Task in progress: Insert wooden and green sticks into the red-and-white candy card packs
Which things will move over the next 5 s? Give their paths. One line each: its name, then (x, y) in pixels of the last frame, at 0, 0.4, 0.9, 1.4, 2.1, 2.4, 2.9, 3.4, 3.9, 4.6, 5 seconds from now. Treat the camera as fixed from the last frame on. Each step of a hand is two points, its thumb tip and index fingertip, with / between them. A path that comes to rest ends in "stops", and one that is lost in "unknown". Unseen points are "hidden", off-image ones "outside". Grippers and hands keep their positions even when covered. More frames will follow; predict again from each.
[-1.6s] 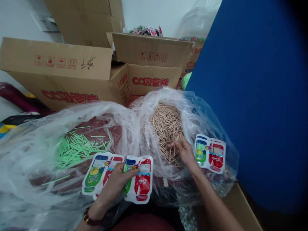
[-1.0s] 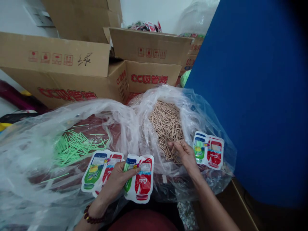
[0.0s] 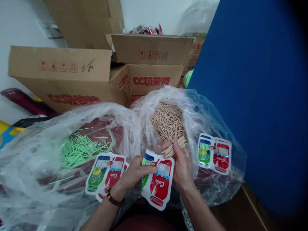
red-and-white candy card pack: (157, 178) (155, 174) (155, 164) (159, 161) (166, 162) (165, 163) (152, 161) (155, 162) (162, 173) stops
bunch of wooden sticks: (175, 147) (172, 149) (162, 159) (167, 153) (173, 154) (173, 154) (159, 152) (162, 154) (170, 166) stops
left hand: (158, 170)/(158, 170) (157, 167)/(157, 166) (157, 159)/(157, 159) (160, 157)/(159, 154) (170, 160)/(166, 155) (170, 160)/(166, 158) (156, 157)/(154, 157) (161, 161)/(157, 160) (166, 170)/(165, 170) (168, 170)/(166, 170) (168, 171)/(168, 170)
right hand: (175, 143)/(171, 142) (167, 150)/(165, 147) (167, 152)/(161, 143) (167, 160)/(164, 152) (170, 163)/(169, 157) (170, 163)/(169, 157) (181, 143)/(179, 145) (180, 148)/(176, 145) (188, 143)/(190, 137) (184, 147)/(185, 142) (191, 146)/(194, 140)

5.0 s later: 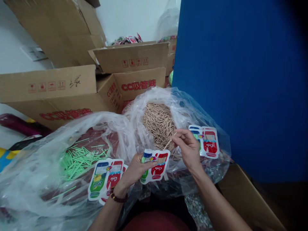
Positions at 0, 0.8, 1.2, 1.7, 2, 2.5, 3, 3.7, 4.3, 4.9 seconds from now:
red-and-white candy card pack: (155, 166) (155, 165) (155, 165) (155, 164) (154, 165) (156, 165) (160, 157) (204, 144) (199, 143) (199, 143)
red-and-white candy card pack: (106, 179) (106, 179) (106, 179) (106, 179) (106, 179) (106, 179) (106, 179) (106, 179) (109, 180) (115, 176)
left hand: (159, 162)/(160, 162) (158, 163)/(157, 167) (156, 162)/(157, 165) (158, 162)/(158, 164) (158, 161)/(158, 162) (159, 163)/(158, 160) (160, 157)/(158, 153) (133, 161)/(135, 156) (101, 170)/(97, 170) unknown
right hand: (175, 137)/(176, 132) (172, 138)/(174, 133) (175, 139)/(176, 134) (173, 142)/(175, 137) (165, 146)/(165, 145) (167, 150)/(163, 150) (169, 155)/(166, 150) (207, 136)/(211, 131) (155, 127)/(153, 127) (147, 120)/(149, 118)

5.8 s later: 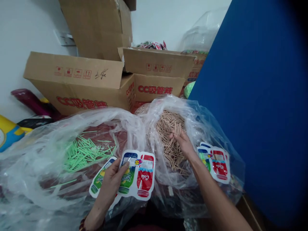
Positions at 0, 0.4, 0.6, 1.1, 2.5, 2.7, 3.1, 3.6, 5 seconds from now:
red-and-white candy card pack: (136, 175) (149, 184) (153, 186) (157, 188) (116, 201) (97, 206) (82, 207) (81, 205) (84, 204)
bunch of wooden sticks: (177, 130) (174, 147) (170, 153) (179, 145) hidden hidden hidden hidden hidden
bunch of green sticks: hidden hidden hidden hidden hidden hidden hidden (97, 156) (94, 146)
left hand: (131, 163)/(130, 161) (144, 168)/(143, 170) (146, 169)/(146, 173) (154, 171)/(151, 175) (111, 181)/(109, 190) (89, 188)/(93, 192) (73, 192)/(80, 194) stops
right hand: (173, 133)/(171, 134) (171, 150)/(169, 152) (169, 153)/(168, 155) (177, 147)/(174, 149) (140, 147)/(138, 146) (106, 150)/(106, 152) (106, 149)/(109, 149) (92, 157)/(102, 151) (91, 152)/(91, 153)

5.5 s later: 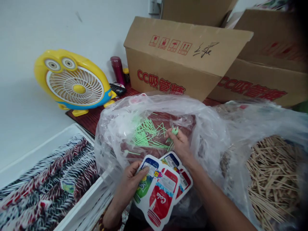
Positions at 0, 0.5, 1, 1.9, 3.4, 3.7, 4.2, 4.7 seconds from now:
red-and-white candy card pack: (155, 191) (154, 189) (154, 189) (172, 201) (190, 218) (187, 226) outside outside
bunch of green sticks: (174, 132) (166, 129) (171, 136) (179, 164) (213, 177) (214, 180) (216, 187) (216, 187)
right hand: (170, 133)/(167, 133) (170, 131)/(165, 132) (167, 138)/(165, 137) (180, 171)/(177, 174) (213, 170)/(210, 170) (214, 173)/(209, 174) (219, 177)/(214, 186) (213, 185)/(203, 181)

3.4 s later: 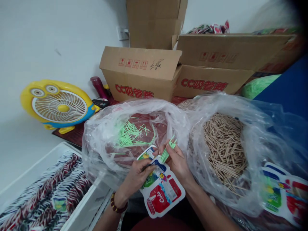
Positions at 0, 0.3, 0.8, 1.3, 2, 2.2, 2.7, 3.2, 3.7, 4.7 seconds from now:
red-and-white candy card pack: (162, 187) (159, 192) (157, 197) (163, 194) (155, 161) (152, 158) (142, 147) (147, 148) (146, 150) (162, 156)
bunch of green sticks: (168, 150) (168, 152) (169, 155) (169, 155) (147, 151) (144, 148) (135, 142) (141, 142) (142, 145) (155, 149)
left hand: (155, 166)/(152, 174) (153, 167)/(147, 177) (156, 170)/(154, 180) (157, 168)/(157, 172) (147, 148)/(149, 149) (143, 145)/(146, 145) (134, 140)/(136, 141) (143, 146)/(144, 140) (146, 149)/(146, 145) (160, 156)/(160, 149)
right hand: (167, 145)/(166, 146) (168, 146)/(165, 148) (171, 148)/(168, 155) (166, 154)/(162, 154) (149, 137)/(143, 137) (146, 135)/(139, 135) (141, 131)/(137, 129) (146, 135)/(145, 134) (144, 131)/(144, 135) (163, 140)/(160, 140)

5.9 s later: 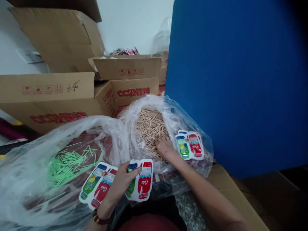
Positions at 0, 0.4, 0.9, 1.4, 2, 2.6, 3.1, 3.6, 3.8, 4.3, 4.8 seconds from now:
red-and-white candy card pack: (139, 180) (138, 181) (135, 174) (139, 171) (138, 178) (136, 179) (135, 178) (136, 179) (136, 181) (139, 184) (138, 180)
bunch of wooden sticks: hidden (160, 141) (155, 143) (146, 146) (148, 150) (144, 155) (144, 156) (145, 157) (148, 153) (151, 152) (148, 153)
left hand: (143, 168)/(140, 171) (142, 170)/(140, 170) (138, 165)/(134, 162) (147, 163)/(141, 161) (144, 166)/(142, 164) (140, 168)/(140, 167) (141, 170)/(141, 169) (142, 170)/(142, 171) (141, 171)/(140, 174) (142, 174)/(142, 175) (141, 171)/(140, 172)
right hand: (159, 145)/(158, 145) (160, 143)/(156, 143) (154, 146)/(151, 147) (144, 151)/(144, 151) (144, 155)/(144, 155) (143, 160)/(144, 162) (144, 161)/(146, 164) (143, 162)/(146, 165) (147, 153)/(147, 156) (149, 149)/(147, 150) (145, 154)/(143, 145)

